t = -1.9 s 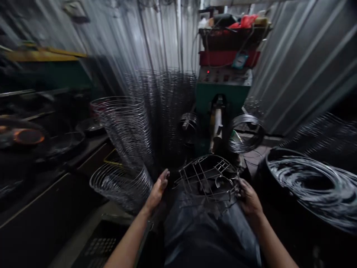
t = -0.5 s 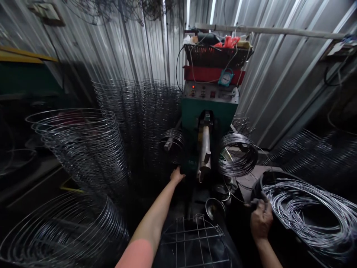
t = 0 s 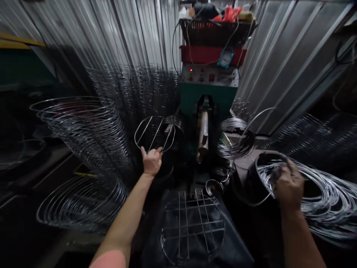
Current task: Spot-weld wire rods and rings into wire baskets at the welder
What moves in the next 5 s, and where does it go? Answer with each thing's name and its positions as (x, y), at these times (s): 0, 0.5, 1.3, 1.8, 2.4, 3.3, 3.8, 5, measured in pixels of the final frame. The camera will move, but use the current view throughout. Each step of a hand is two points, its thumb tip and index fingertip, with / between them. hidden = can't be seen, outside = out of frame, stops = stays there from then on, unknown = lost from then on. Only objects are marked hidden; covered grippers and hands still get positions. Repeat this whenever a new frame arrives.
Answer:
wire basket frame: (192, 227) (192, 227) (193, 227) (192, 227) (191, 230) (191, 229) (191, 230) (194, 236)
oval wire grid with crossbars: (155, 135) (154, 148) (193, 225) (192, 225) (192, 229) (191, 227) (191, 228) (194, 234)
large wire ring: (258, 157) (194, 224) (193, 228) (192, 228) (192, 231) (191, 229) (191, 230) (194, 236)
left hand: (162, 155)/(163, 150) (156, 164)/(168, 155) (157, 201)/(156, 195) (165, 219)/(165, 208) (164, 218)/(164, 212) (158, 225)/(160, 214) (164, 225)/(163, 213) (110, 207)/(111, 192)
right hand: (280, 164)/(278, 157) (216, 194)/(211, 190) (218, 208)/(215, 199) (217, 209)/(213, 201) (218, 212)/(214, 204) (219, 213)/(216, 205) (218, 212)/(215, 205) (230, 214)/(226, 201)

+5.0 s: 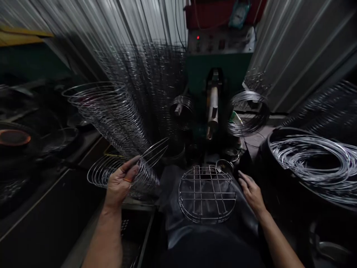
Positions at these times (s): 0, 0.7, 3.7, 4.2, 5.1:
oval wire ring: (147, 159) (205, 190) (207, 190) hidden hidden
large wire ring: hidden hidden (333, 161) (207, 189) (207, 190)
left hand: (139, 166)/(138, 157) (182, 177)/(180, 170) (186, 187)/(181, 175) (179, 178)/(179, 174) (185, 184)/(184, 180)
right hand: (239, 179)/(236, 170) (233, 180)/(228, 173) outside (237, 199)/(237, 197) (233, 186)/(230, 181)

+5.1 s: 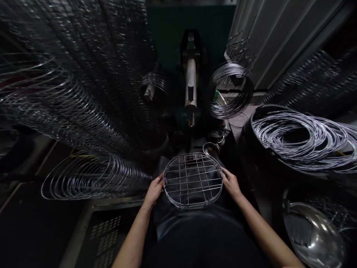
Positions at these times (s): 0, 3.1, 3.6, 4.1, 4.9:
wire basket frame: (193, 181) (189, 182) (191, 183) (189, 187) (185, 191)
oval wire grid with crossbars: (193, 179) (190, 182) (192, 182) (189, 186) (185, 187)
large wire ring: (193, 180) (189, 182) (191, 183) (189, 187) hidden
bunch of short wire rods: hidden (305, 231) (309, 235) (312, 224) (241, 168)
left hand: (169, 178)/(169, 172) (162, 173)/(158, 158) (203, 159)/(204, 152) (204, 165)/(204, 162) (183, 186)/(188, 159)
right hand: (219, 171)/(216, 166) (295, 224)/(304, 228) (303, 220)/(301, 222) (305, 208)/(302, 210) (241, 159)/(244, 161)

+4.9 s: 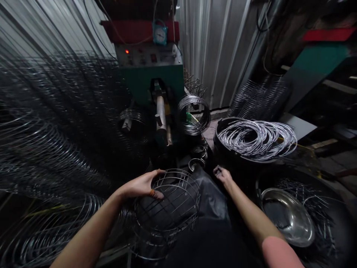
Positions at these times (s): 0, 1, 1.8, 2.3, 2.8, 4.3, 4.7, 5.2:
wire basket frame: (167, 205) (168, 162) (167, 164) (168, 162) (165, 160) (163, 149) (169, 167) (172, 162)
bunch of short wire rods: (218, 172) hidden (176, 164) (174, 162) (172, 155) (200, 179) (175, 169) (174, 164)
left hand: (162, 197)/(167, 173) (167, 172)/(159, 153) (170, 172)/(165, 154) (169, 169)/(164, 151) (168, 162)/(162, 145) (155, 161)/(142, 150) (163, 178)/(159, 159) (167, 171)/(163, 153)

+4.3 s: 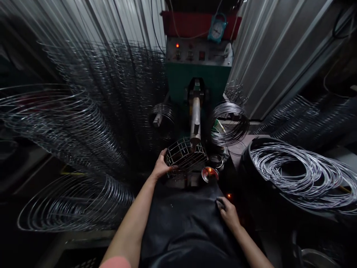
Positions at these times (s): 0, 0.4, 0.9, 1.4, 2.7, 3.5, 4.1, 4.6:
wire basket frame: (186, 155) (190, 179) (194, 175) (194, 169) (196, 163) (187, 166) (190, 178) (195, 172)
bunch of short wire rods: (220, 204) (198, 186) (197, 179) (197, 169) (219, 217) (199, 178) (194, 185) (197, 175)
left hand: (176, 167)/(166, 150) (181, 189)/(182, 167) (187, 184)/(187, 161) (188, 172)/(188, 152) (187, 164)/(185, 147) (179, 174)/(168, 155) (184, 191)/(181, 167) (187, 180)/(186, 157)
right hand: (218, 200)/(218, 196) (198, 190)/(192, 191) (200, 185)/(192, 180) (198, 173)/(192, 169) (215, 215)/(212, 217) (197, 186)/(194, 179) (194, 191)/(187, 186) (198, 180)/(192, 176)

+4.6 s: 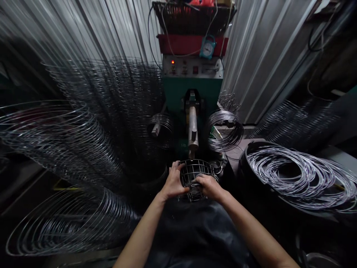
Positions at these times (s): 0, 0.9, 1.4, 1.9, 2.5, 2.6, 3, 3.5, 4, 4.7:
wire basket frame: (194, 179) (192, 173) (191, 164) (189, 162) (188, 161) (187, 160) (188, 181) (189, 183) (190, 176) (191, 170)
bunch of short wire rods: (197, 182) (198, 173) (211, 176) (225, 204) (231, 220) (228, 213) (201, 187) (194, 186) (195, 174) (211, 175)
left hand: (187, 187)/(185, 164) (189, 177)/(185, 158) (188, 168)/(183, 152) (187, 164)/(181, 151) (182, 176)/(169, 154) (181, 173)/(167, 155) (182, 191)/(179, 169) (185, 190)/(184, 167) (187, 180)/(185, 160) (188, 172)/(184, 153)
right hand: (198, 186)/(191, 183) (198, 177)/(192, 174) (207, 177)/(207, 175) (222, 197)/(222, 196) (224, 216)/(223, 214) (222, 212)/(221, 211) (197, 193)/(192, 194) (194, 191)/(189, 186) (194, 179)/(189, 177) (205, 175)/(204, 170)

